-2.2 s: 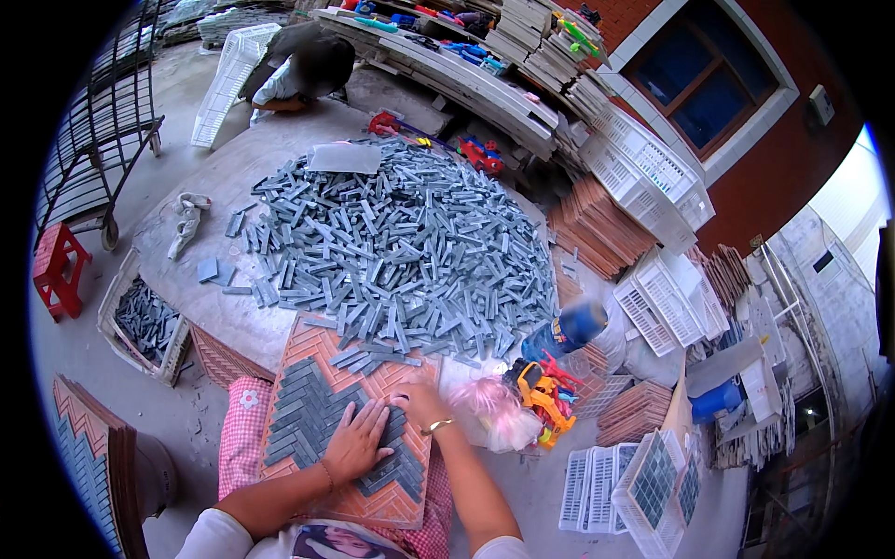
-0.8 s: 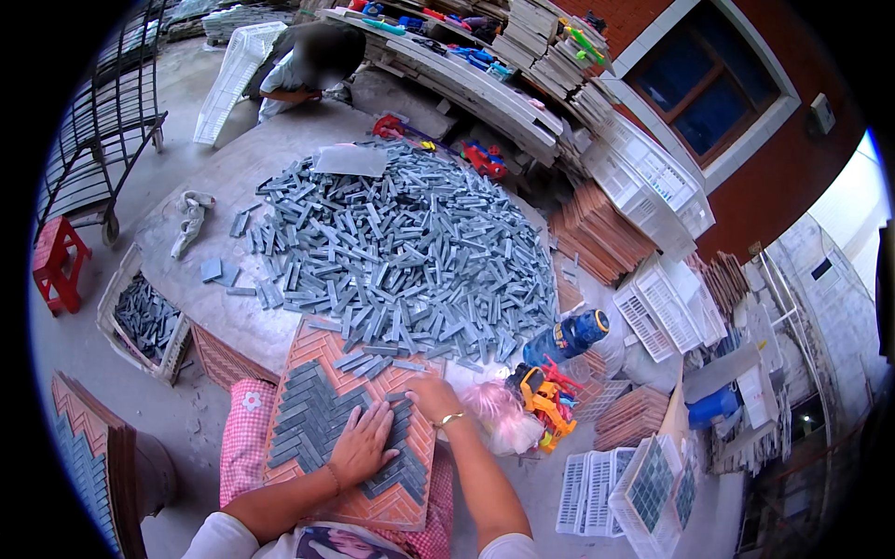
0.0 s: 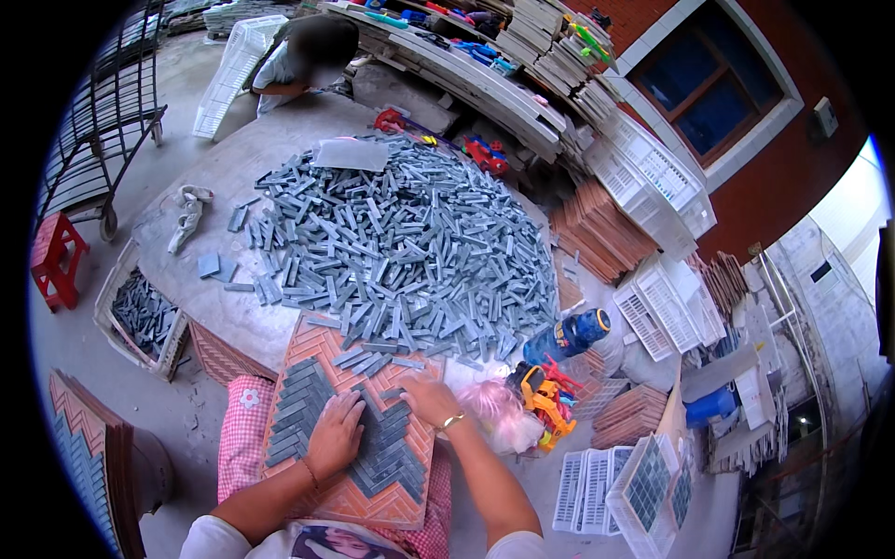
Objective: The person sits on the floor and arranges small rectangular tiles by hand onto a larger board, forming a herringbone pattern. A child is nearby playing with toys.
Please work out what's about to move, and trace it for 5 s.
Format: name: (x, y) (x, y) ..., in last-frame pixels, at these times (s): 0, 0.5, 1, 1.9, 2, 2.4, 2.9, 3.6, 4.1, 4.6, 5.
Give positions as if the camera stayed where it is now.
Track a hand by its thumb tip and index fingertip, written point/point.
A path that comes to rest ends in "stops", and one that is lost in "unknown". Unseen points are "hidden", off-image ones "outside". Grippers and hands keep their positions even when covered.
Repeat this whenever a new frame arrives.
small gray rectangular tile: (378, 365) (378, 365) (372, 362) (408, 396) (405, 397) (406, 394) (406, 394) (406, 394) (406, 394) hidden hidden
small gray rectangular tile: (408, 363) (408, 363) (408, 363) (408, 363) (408, 363) (408, 363) (404, 360) (430, 457) (424, 456) hidden hidden
small gray rectangular tile: hidden hidden hidden hidden hidden hidden hidden hidden hidden (426, 336) (409, 364)
left hand: (360, 431)/(361, 405) (359, 428)/(362, 399) (364, 417)/(365, 386) (367, 398)/(362, 382) (368, 399)/(363, 382) (372, 404)/(373, 388) (376, 414)/(384, 399) (378, 415)/(384, 401) (376, 415)/(382, 402) (377, 413)/(385, 400) (369, 360)/(376, 346)
right hand: (405, 398)/(400, 384) (370, 398)/(380, 390) (361, 365)/(382, 358) (400, 399)/(401, 391) (405, 397)/(404, 387) (396, 390)/(392, 381) (415, 362)/(408, 355) (426, 456)/(424, 450) (410, 458)/(418, 451) (399, 346)/(412, 334) (410, 380)/(411, 374)

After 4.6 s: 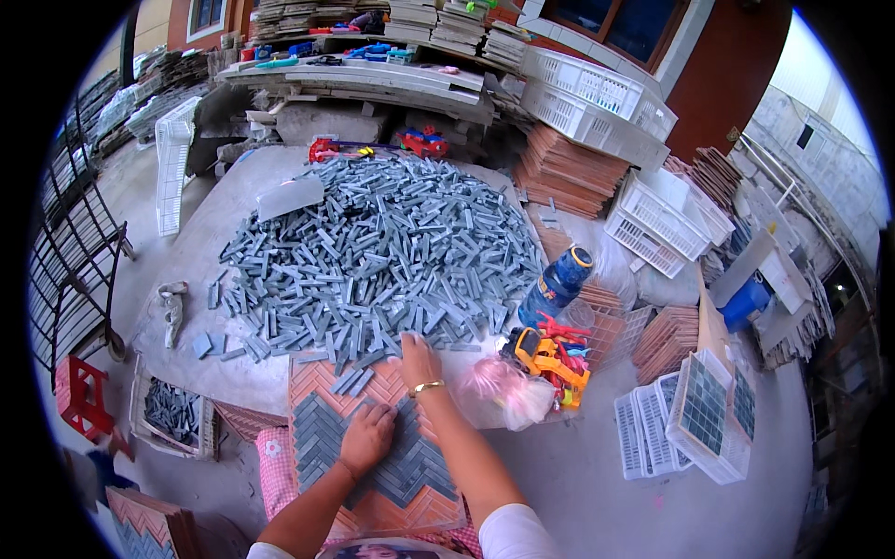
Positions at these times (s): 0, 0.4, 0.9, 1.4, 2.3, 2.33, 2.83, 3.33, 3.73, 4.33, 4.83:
small gray rectangular tile: (415, 337) (409, 369) (433, 417) (437, 437) (438, 433) (438, 433) hidden hidden hidden hidden hidden
small gray rectangular tile: hidden hidden hidden hidden hidden hidden hidden (375, 365) (419, 416) stops
left hand: (391, 426)/(394, 411) (370, 379)/(371, 363) (426, 421)/(425, 426) (392, 427)/(400, 431) (437, 484)/(426, 444) (438, 484)/(427, 443) (442, 479)/(430, 439) (398, 437)/(391, 413) (401, 414)/(402, 408) (381, 420)/(381, 422) (382, 424)/(382, 428)
right hand: (393, 355)/(402, 340) (415, 384)/(415, 378) (435, 433)/(433, 428) (443, 442)/(443, 434) (442, 439)/(445, 429) (441, 439)/(444, 429) (425, 414)/(426, 412) (390, 373)/(394, 361) (425, 432)/(426, 416) (436, 423)/(440, 417) (433, 423)/(438, 411)

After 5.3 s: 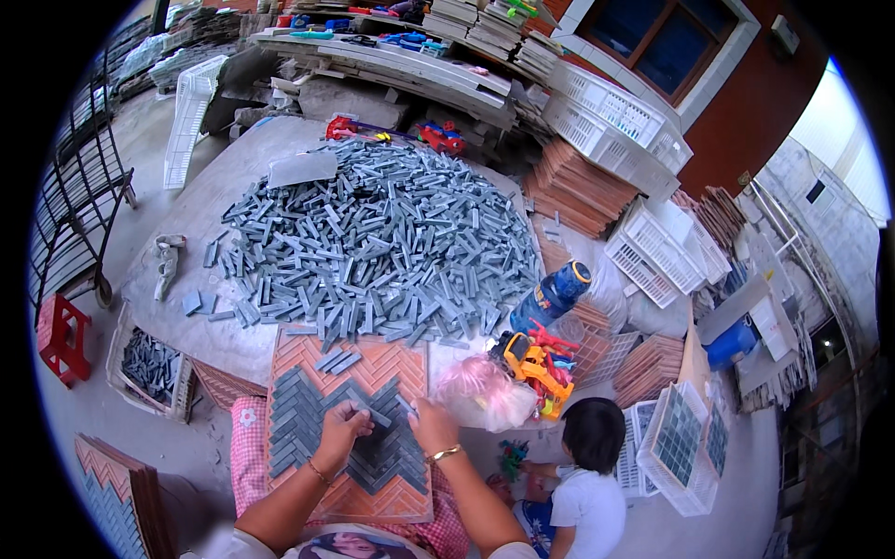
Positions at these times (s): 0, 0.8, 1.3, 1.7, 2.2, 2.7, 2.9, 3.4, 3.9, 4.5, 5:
small gray rectangular tile: (406, 405) (411, 401) (422, 437) (451, 457) (410, 422) hidden hidden hidden hidden hidden hidden
small gray rectangular tile: (376, 415) (381, 417) (396, 429) (368, 407) (329, 372) (304, 432) (257, 420) (246, 473) hidden hidden hidden
left hand: (366, 411)/(367, 414) (371, 412)/(372, 415) (400, 431)/(401, 429) (416, 431)/(422, 426) (349, 385)/(343, 382) (287, 412)/(288, 410) (241, 403)/(247, 397) (237, 465)/(239, 458) (143, 382)/(144, 372) (388, 469)/(383, 423) (364, 422)/(358, 385)
right hand: (411, 414)/(416, 405) (415, 412)/(417, 398) (421, 443)/(428, 429) (449, 466)/(457, 456) (420, 436)/(426, 425) (418, 426)/(421, 419) (430, 425)/(431, 423) (421, 438)/(427, 437) (442, 449)/(449, 431) (388, 492)/(410, 455) (407, 354)/(407, 339)

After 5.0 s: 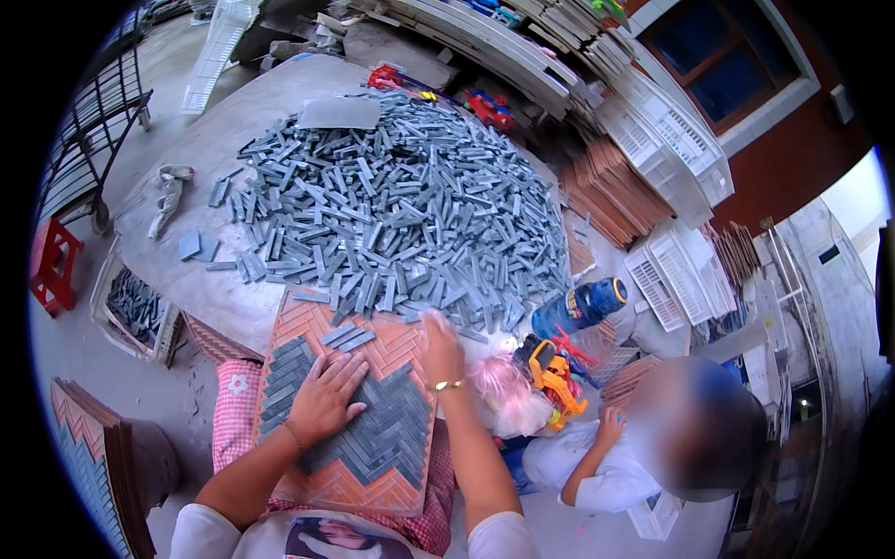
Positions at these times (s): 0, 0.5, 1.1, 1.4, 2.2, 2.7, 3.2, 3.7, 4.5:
small gray rectangular tile: hidden hidden hidden hidden (387, 380) (389, 406) (389, 398) (395, 401) hidden
left hand: (365, 406)/(365, 365) (348, 398)/(359, 370) (334, 385)/(341, 379) (337, 388)/(344, 378) (336, 386)/(344, 379) (337, 388)/(345, 377) (337, 386)/(344, 377) (339, 387)/(346, 376) (373, 432)/(369, 386)
right hand: (421, 337)/(423, 321) (438, 356)/(438, 352) (373, 382)/(366, 371) (368, 383)/(368, 371) (384, 378)/(389, 372) (395, 383)/(392, 378) (381, 380)/(390, 372) (384, 401)/(390, 394) (425, 386)/(433, 378)

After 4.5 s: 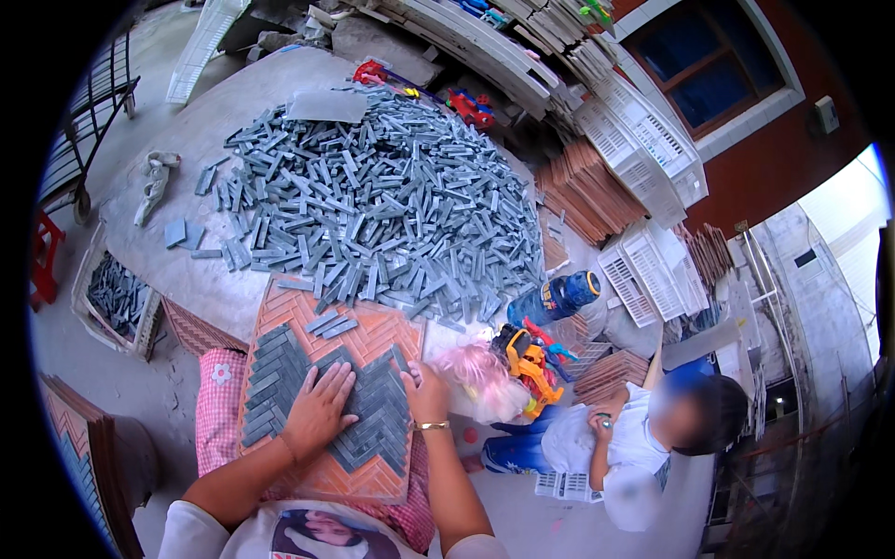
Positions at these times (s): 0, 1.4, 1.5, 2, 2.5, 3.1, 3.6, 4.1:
small gray rectangular tile: hidden (410, 336) (399, 357) (397, 356) hidden hidden hidden hidden
small gray rectangular tile: hidden hidden hidden hidden hidden hidden (396, 289) (408, 342)
left hand: (355, 420)/(351, 374) (396, 410)/(398, 373) stops
right hand: (404, 374)/(412, 366) (408, 350)/(417, 341) (407, 367)/(412, 356) (406, 360)/(408, 355) (366, 291)/(379, 289) (418, 355)/(419, 346) (389, 291)/(398, 284) (411, 352)/(417, 343)

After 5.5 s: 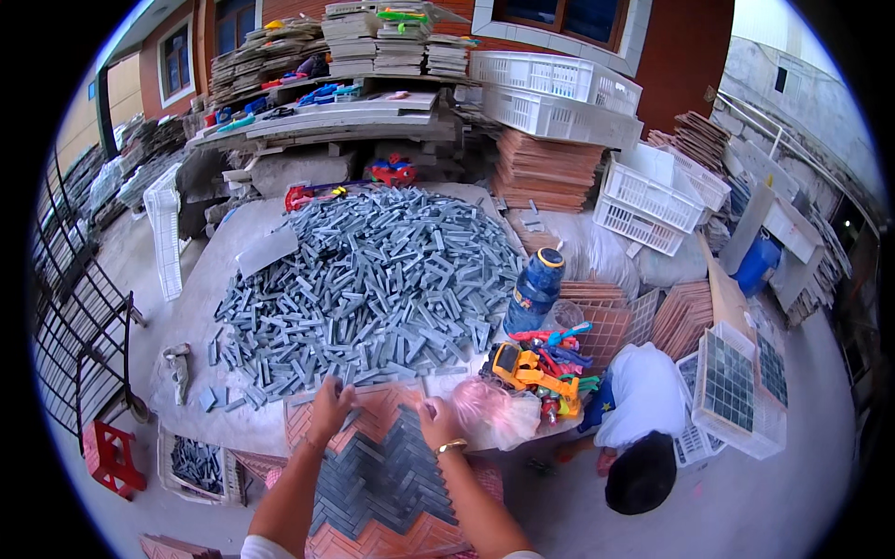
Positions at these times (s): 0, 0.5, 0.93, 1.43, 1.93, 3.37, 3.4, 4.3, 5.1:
small gray rectangular tile: (337, 387) (351, 466) (324, 515) (335, 513) (337, 497) (343, 496) (343, 497) (357, 496) (405, 420)
left hand: (352, 390)/(346, 391) (348, 457)/(357, 464) (322, 516)/(327, 513) (336, 524)/(337, 515) (342, 509)/(344, 500) (350, 502)/(356, 499) (350, 503)/(356, 499) (326, 484)/(367, 485) (365, 501)/(380, 496)
right hand: (417, 405)/(422, 403) (392, 432)/(390, 425) (405, 416)/(402, 411) (406, 413)/(404, 410) (403, 402)/(402, 396) (401, 426)/(404, 424) (401, 426)/(403, 424) (365, 481)/(358, 468) (407, 423)/(409, 414)

